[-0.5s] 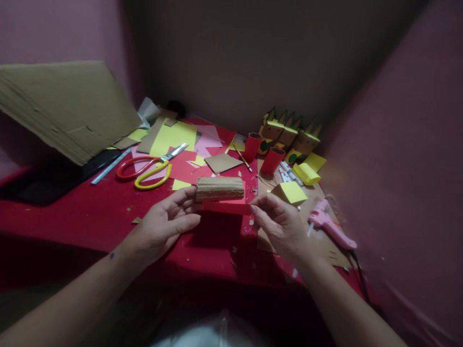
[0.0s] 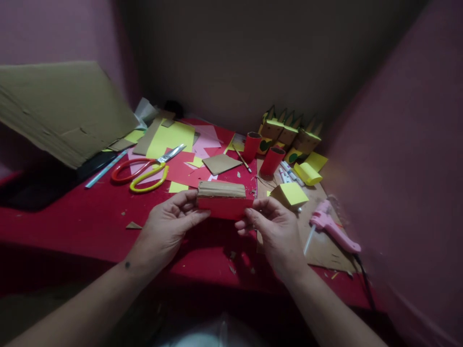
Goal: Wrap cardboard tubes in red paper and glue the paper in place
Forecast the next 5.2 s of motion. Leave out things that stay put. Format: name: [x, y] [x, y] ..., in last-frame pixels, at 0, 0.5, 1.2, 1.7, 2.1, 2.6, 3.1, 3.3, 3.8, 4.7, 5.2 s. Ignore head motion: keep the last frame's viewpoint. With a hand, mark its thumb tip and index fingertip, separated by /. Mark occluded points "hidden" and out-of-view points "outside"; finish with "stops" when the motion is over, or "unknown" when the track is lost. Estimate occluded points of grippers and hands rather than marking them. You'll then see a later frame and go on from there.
brown cardboard tube: [222, 190] [226, 190] [225, 190] [225, 190] [226, 193] [225, 193] [226, 195] [229, 197] [228, 200] [236, 202] [242, 200]
red paper sheet: [224, 207] [225, 209] [224, 209] [224, 211] [225, 213] [224, 213] [224, 215] [227, 218] [229, 219] [231, 220] [232, 216]
left hand: [216, 210]/[211, 192] [218, 209]/[209, 193] [214, 207]/[209, 191] [216, 207]/[210, 192] [217, 210]/[213, 193] [216, 202]/[210, 191] [219, 200]/[212, 192] [220, 204]/[214, 195] [228, 210]/[224, 195] [226, 210]/[225, 197] [216, 203]/[218, 196]
right hand: [243, 206]/[252, 207] [242, 208]/[253, 212] [243, 209]/[251, 204] [241, 209]/[249, 207] [241, 210]/[249, 210] [240, 211]/[248, 212] [237, 216]/[244, 209] [238, 212]/[243, 215] [237, 214]/[242, 222] [237, 214]/[240, 201] [242, 213]/[245, 198]

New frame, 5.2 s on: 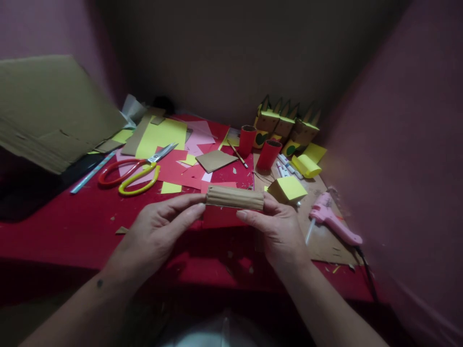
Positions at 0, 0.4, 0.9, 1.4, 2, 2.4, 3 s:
brown cardboard tube: [235, 199] [246, 181] [241, 135] [237, 146] [240, 154] [244, 160] [246, 166]
red paper sheet: [225, 216] [236, 200] [234, 164] [233, 174] [234, 179] [248, 146] [253, 129]
left hand: [207, 204]/[210, 195] [204, 188]/[206, 192] [221, 149]/[225, 145] [217, 159]/[218, 159] [219, 166]/[228, 163] [225, 174]/[228, 171] [226, 176]/[209, 187]
right hand: [235, 213]/[238, 196] [246, 195]/[248, 180] [258, 160]/[263, 160] [254, 162]/[255, 167] [255, 172]/[244, 170] [258, 173]/[252, 164] [252, 191]/[249, 162]

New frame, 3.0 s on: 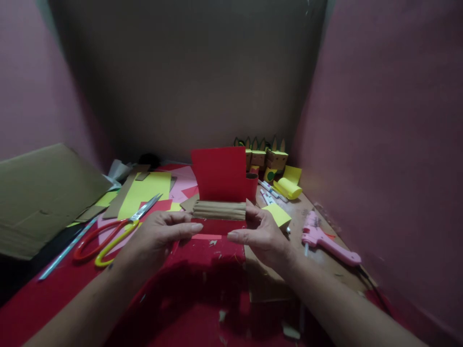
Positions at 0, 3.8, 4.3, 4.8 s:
brown cardboard tube: [219, 211] [221, 223] hidden hidden
red paper sheet: [219, 177] [221, 207] [210, 235] [209, 242]
left hand: [204, 225]/[188, 240] [207, 236]/[206, 232] unknown
right hand: [225, 239]/[220, 208] [235, 215]/[225, 210] [234, 244]/[212, 221] [229, 245]/[209, 226]

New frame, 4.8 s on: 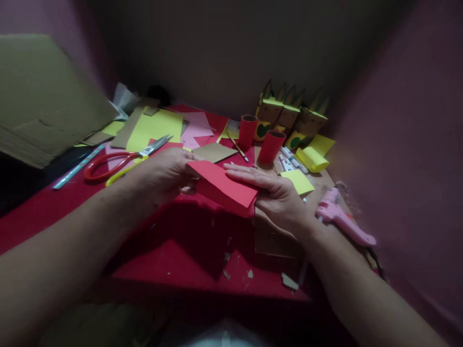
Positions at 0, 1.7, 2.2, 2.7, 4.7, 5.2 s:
red paper sheet: [224, 188] [251, 178] [247, 176] [234, 178] [225, 173] [222, 172]
right hand: [244, 197]/[228, 171] [255, 180]/[252, 170] [249, 180]/[252, 164] [252, 169]/[243, 153] [261, 192]/[270, 150] [255, 186]/[260, 145]

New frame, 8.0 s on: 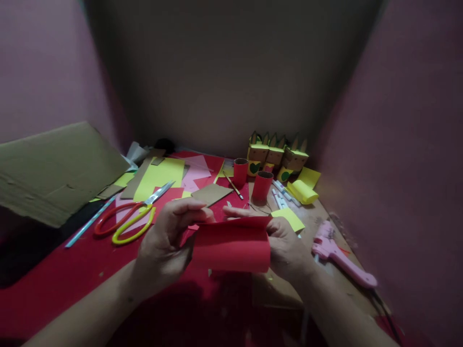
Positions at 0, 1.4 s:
left hand: [201, 236]/[203, 209] [218, 237]/[221, 235]
right hand: [236, 237]/[228, 215] [241, 247]/[229, 229]

